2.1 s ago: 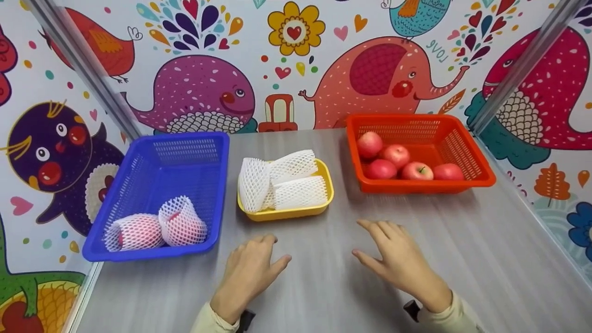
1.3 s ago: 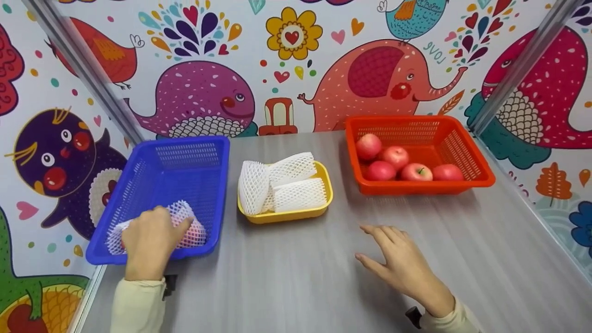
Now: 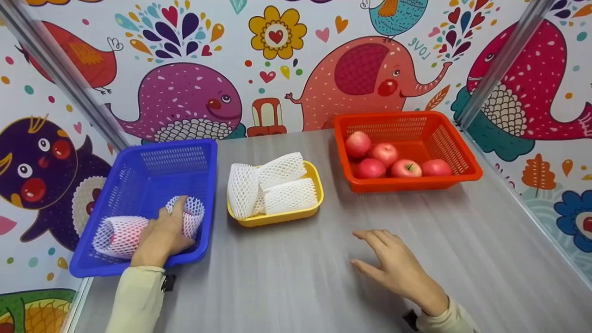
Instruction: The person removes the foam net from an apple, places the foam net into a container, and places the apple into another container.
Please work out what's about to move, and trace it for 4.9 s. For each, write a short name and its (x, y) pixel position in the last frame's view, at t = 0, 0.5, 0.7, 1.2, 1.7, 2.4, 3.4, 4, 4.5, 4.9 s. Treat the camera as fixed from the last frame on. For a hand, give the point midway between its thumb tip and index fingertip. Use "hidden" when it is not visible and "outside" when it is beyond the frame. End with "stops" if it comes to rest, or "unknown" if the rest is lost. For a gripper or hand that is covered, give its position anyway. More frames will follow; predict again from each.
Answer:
red apple: (185, 222) (183, 208) (205, 215) (276, 255) (286, 260) (291, 256) (319, 262) (337, 254) (351, 251) (350, 254)
white foam net: (187, 216) (192, 201) (212, 210) (284, 254) (293, 259) (299, 254) (325, 263) (318, 256) (293, 235) (282, 194)
left hand: (188, 222) (185, 205) (207, 214) (275, 261) (285, 263) (289, 258) (302, 265) (277, 272) (259, 258) (248, 217)
right hand: (352, 253) (349, 254) (349, 254) (350, 256) (349, 258) (342, 258) (323, 269) (341, 258) (354, 257) (353, 260)

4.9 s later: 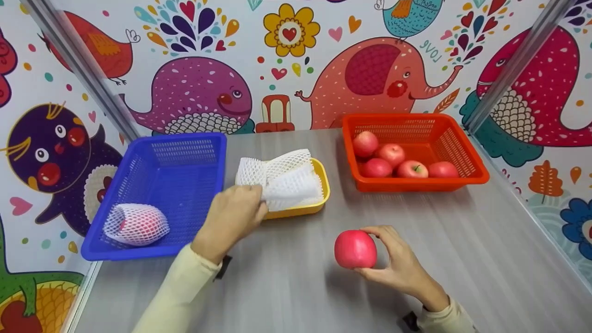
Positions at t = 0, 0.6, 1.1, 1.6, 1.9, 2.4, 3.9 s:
red apple: (355, 250) (354, 251) (358, 250) (359, 249) (359, 249) (360, 244) (370, 162)
white foam net: (290, 187) (299, 179) (303, 183) (297, 183) stops
left hand: (256, 208) (277, 189) (280, 196) (267, 208) (263, 239) (269, 265) (272, 270)
right hand: (358, 255) (355, 256) (359, 255) (362, 253) (362, 253) (365, 244) (398, 188)

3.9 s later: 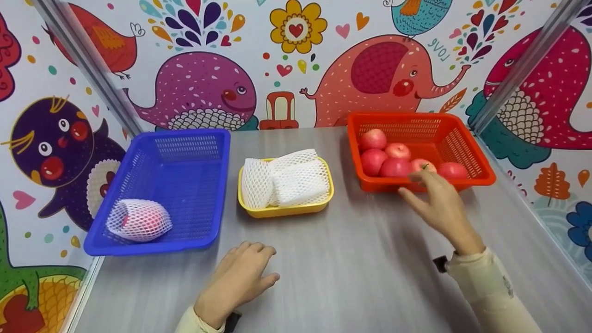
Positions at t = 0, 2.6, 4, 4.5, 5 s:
streaked red apple: (143, 220) (153, 212) (293, 254) (302, 260) (307, 255)
white foam net: (139, 220) (158, 211) (296, 253) (306, 259) (311, 255)
left hand: (275, 269) (152, 214) (295, 258) (307, 264) (310, 256)
right hand: (403, 188) (376, 244) (369, 250) (365, 251) (362, 251)

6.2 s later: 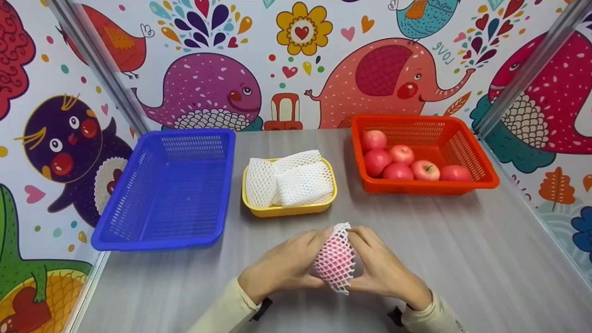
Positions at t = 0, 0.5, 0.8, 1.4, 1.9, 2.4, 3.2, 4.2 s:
streaked red apple: (336, 259) (352, 244) (356, 245) (355, 248) (360, 247) (359, 248) (353, 248) (434, 146)
white foam net: (336, 258) (320, 238) (288, 179) (286, 176) (285, 176) (274, 181) stops
left hand: (328, 259) (294, 241) (264, 193) (273, 184) (273, 198) (262, 213) (267, 249) (274, 258)
right hand: (339, 264) (352, 251) (357, 252) (355, 255) (361, 254) (357, 254) (355, 253) (430, 151)

